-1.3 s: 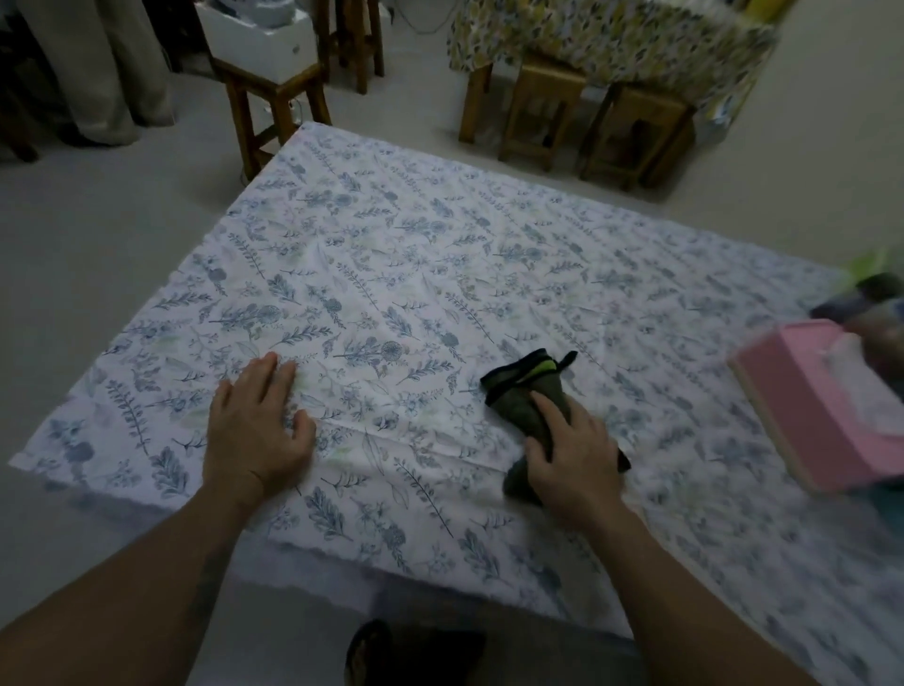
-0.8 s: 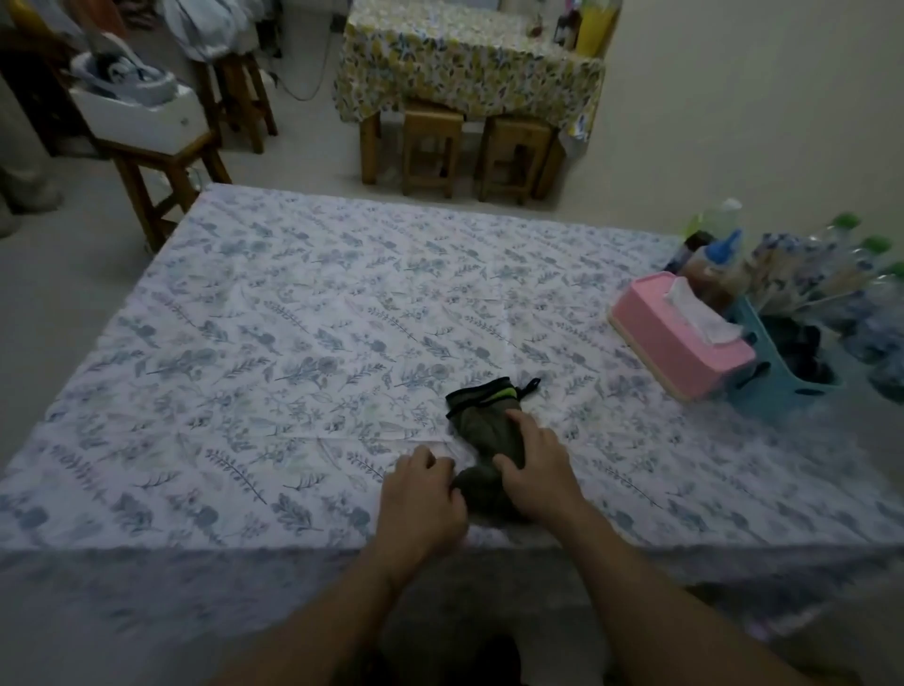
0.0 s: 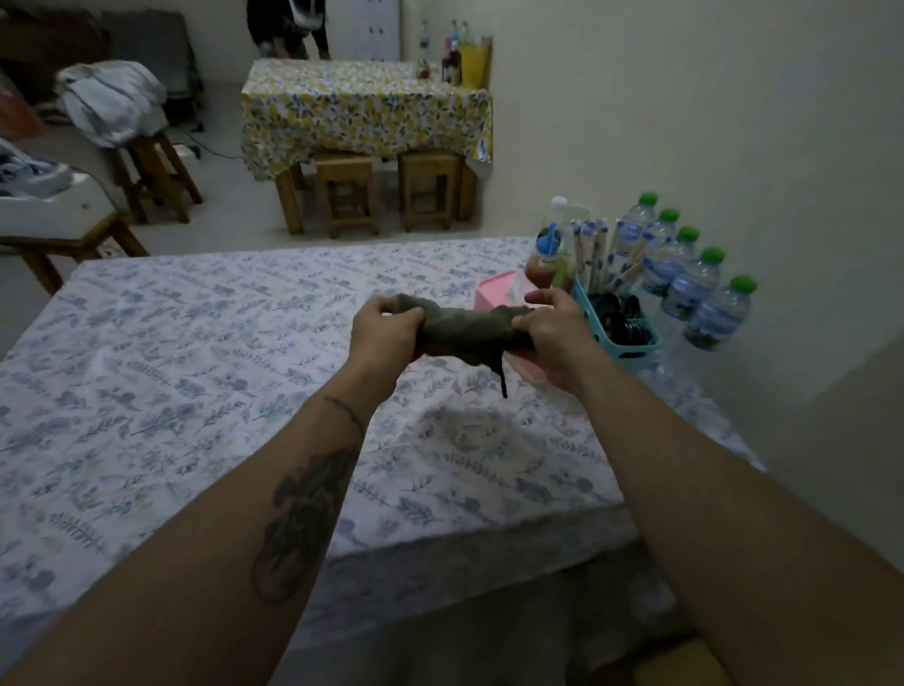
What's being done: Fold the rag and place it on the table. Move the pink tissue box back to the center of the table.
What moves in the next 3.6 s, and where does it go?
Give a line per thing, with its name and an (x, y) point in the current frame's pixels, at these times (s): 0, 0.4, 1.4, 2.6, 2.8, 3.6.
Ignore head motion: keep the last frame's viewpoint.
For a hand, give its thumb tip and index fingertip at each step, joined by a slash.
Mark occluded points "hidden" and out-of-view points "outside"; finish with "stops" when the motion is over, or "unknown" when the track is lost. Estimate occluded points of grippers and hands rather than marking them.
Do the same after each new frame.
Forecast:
dark green rag: (463, 334) (494, 456) (473, 372) (473, 372) (473, 372) hidden
pink tissue box: (504, 304) (504, 304) (525, 316) (443, 265) (383, 261) (258, 314)
left hand: (417, 310)/(410, 307) (436, 478)/(424, 480) (473, 292)/(471, 288) (389, 257)/(391, 255) (323, 257)/(317, 254) (177, 312)/(191, 310)
right hand: (515, 327)/(521, 297) (577, 476)/(564, 472) (554, 337)/(567, 343) (485, 285)/(500, 261) (429, 270)/(436, 242) (303, 308)/(308, 291)

